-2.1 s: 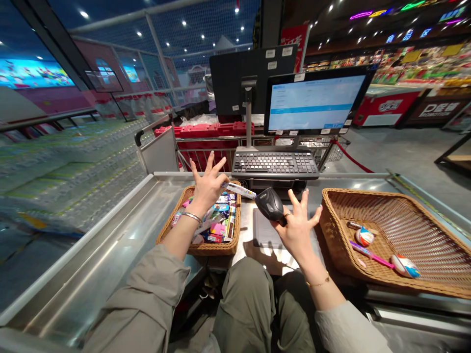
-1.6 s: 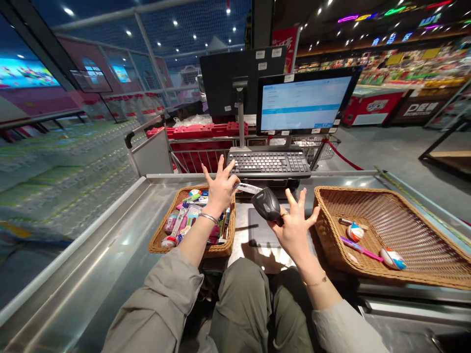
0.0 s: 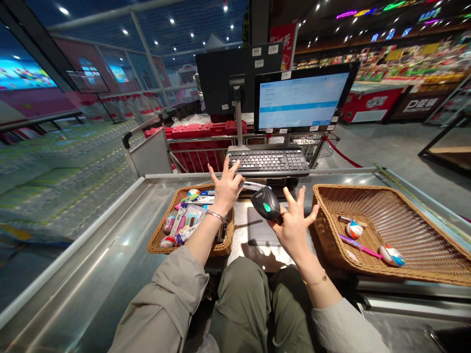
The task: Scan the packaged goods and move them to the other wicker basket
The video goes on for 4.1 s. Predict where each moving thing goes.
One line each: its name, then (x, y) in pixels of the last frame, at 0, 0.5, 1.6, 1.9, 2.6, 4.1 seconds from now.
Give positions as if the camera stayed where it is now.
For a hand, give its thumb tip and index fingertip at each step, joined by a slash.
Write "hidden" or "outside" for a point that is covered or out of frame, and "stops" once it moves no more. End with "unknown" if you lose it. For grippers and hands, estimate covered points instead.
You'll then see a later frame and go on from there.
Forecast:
black handheld barcode scanner: (266, 203) (267, 203) (328, 199) (360, 203) (402, 207) (264, 202)
slim white candy stick pack: (252, 186) (253, 185) (294, 180) (317, 185) (343, 209) hidden
left hand: (242, 184)/(243, 184) (242, 184)/(243, 184) (276, 176)/(276, 177) (301, 178)/(299, 179) (333, 186)/(347, 172) (220, 213)/(218, 193)
right hand: (275, 215)/(272, 208) (276, 215)/(273, 206) (328, 214)/(330, 211) (348, 212)/(355, 213) (385, 219)/(390, 221) (269, 213)/(271, 210)

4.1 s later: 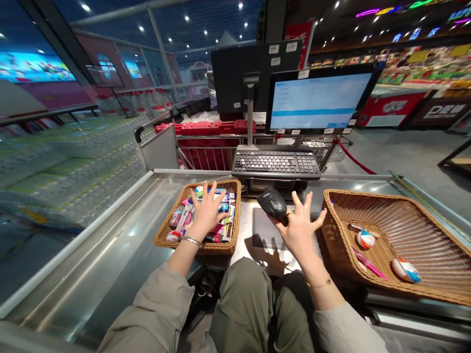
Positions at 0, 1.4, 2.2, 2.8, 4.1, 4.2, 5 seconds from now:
black handheld barcode scanner: (273, 204) (265, 210) (263, 211) (264, 212) (264, 211) (266, 209) (277, 206)
flat black and gold striped pack: (230, 227) (230, 227) (222, 224) (218, 217) (217, 206) (214, 199) (242, 186)
left hand: (226, 212)/(226, 191) (232, 215)/(237, 216) (217, 212)/(218, 214) (213, 207)/(211, 209) (209, 203)/(213, 197) (205, 196)/(208, 190) (231, 186)/(232, 179)
right hand: (277, 216)/(279, 212) (269, 221)/(271, 219) (269, 223)/(270, 220) (270, 223)/(270, 220) (270, 222)/(271, 217) (272, 221)/(272, 216) (286, 220)/(283, 214)

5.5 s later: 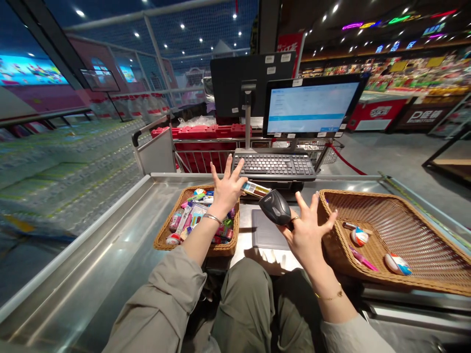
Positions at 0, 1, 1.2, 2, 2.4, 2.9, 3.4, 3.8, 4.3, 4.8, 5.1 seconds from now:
black handheld barcode scanner: (276, 207) (276, 208) (276, 208) (276, 208) (280, 209) (298, 207) (326, 208) (352, 210) (389, 216) (387, 216) (354, 207)
flat black and gold striped pack: (256, 189) (260, 190) (260, 190) (261, 189) (264, 189) (277, 187) (303, 187) (322, 190) (353, 195) (357, 225) (357, 225)
left hand: (242, 187)/(247, 183) (248, 187)/(254, 183) (248, 186)/(254, 183) (248, 187)/(254, 182) (250, 187)/(256, 181) (262, 185)/(269, 178) (287, 186)/(294, 179) (307, 188)/(312, 179) (338, 189)/(349, 181) (331, 192)/(336, 171) (290, 194)/(287, 174)
right hand: (288, 220)/(283, 211) (291, 222)/(284, 212) (290, 221)/(284, 211) (289, 223)/(284, 213) (294, 224)/(287, 210) (309, 225)/(305, 210) (333, 230)/(331, 214) (348, 224)/(350, 220) (377, 224)/(387, 223) (376, 225)/(382, 224) (349, 219)/(354, 216)

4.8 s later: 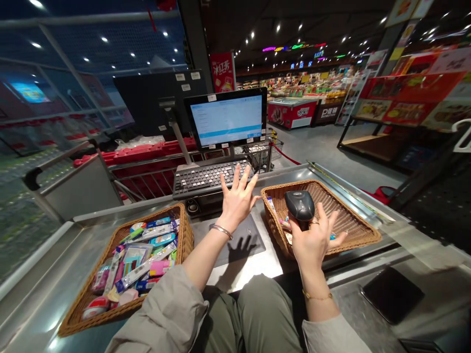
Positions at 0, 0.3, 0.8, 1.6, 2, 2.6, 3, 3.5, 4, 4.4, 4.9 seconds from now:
black handheld barcode scanner: (300, 206) (277, 205) (242, 212) (233, 217) (235, 217) (236, 217) (237, 216) (237, 215) (235, 216) (234, 216) (227, 213)
smaller brown wicker basket: (132, 267) (132, 267) (132, 267) (132, 267) (142, 264) (153, 261) stops
left hand: (259, 196)/(258, 176) (226, 207)/(220, 188) (188, 229)/(178, 210) (196, 245)/(188, 240) (202, 245)/(196, 239) (211, 240)/(203, 233) (177, 231)/(173, 222) (176, 228)/(169, 230) (178, 228)/(169, 235) (177, 234)/(171, 235) (175, 220)/(171, 220)
right hand: (293, 217)/(300, 214) (274, 218)/(280, 213) (243, 226)/(246, 219) (237, 234)/(237, 225) (238, 234)/(238, 225) (237, 232)/(241, 223) (239, 230)/(242, 222) (240, 229)/(241, 222) (239, 229)/(240, 222) (236, 229)/(239, 224) (231, 225)/(233, 219)

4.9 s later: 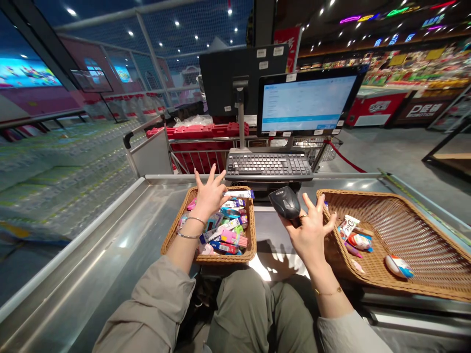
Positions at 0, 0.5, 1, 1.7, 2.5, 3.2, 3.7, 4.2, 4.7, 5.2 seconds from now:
black handheld barcode scanner: (285, 203) (289, 197) (294, 198) (294, 197) (294, 197) (293, 198) (294, 198) (293, 198) (299, 193) (326, 194)
white candy stick pack with blue end: (239, 194) (266, 182) (275, 182) (276, 181) (277, 181) (277, 180) (276, 180) (276, 179) (280, 178) (301, 183)
left hand: (230, 195)/(226, 195) (255, 186)/(251, 185) (264, 185)/(262, 184) stops
right hand: (287, 216)/(289, 211) (294, 211)/(295, 206) (297, 212)/(299, 207) (299, 212)/(299, 207) (299, 212)/(299, 207) (298, 211)/(299, 206) (297, 211)/(298, 207) (296, 211)/(298, 208) (302, 205)/(302, 203) (325, 208)/(327, 202)

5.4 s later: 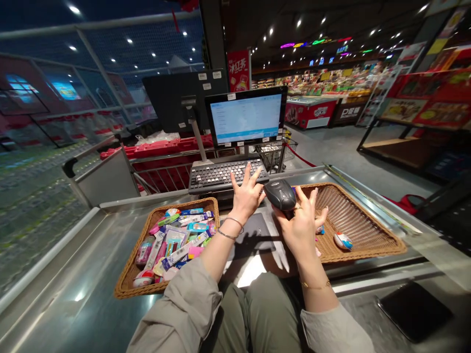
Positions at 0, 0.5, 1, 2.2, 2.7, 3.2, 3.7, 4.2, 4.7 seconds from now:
black handheld barcode scanner: (280, 194) (303, 190) (301, 193) (231, 207) (221, 215) (222, 217) stops
white candy stick pack with blue end: (264, 191) (290, 209) hidden hidden hidden hidden hidden hidden hidden
left hand: (263, 191)/(263, 192) (290, 194)/(296, 184) (283, 199)/(286, 186) (194, 213)/(191, 201) (183, 223)/(180, 212) (194, 233)/(196, 222) (194, 230)/(197, 225) (199, 233)/(196, 226) (201, 241)/(198, 236)
right hand: (280, 207)/(282, 201) (299, 202)/(305, 196) (297, 202)/(302, 196) (232, 218)/(235, 214) (222, 225)/(226, 223) (224, 227)/(228, 225) stops

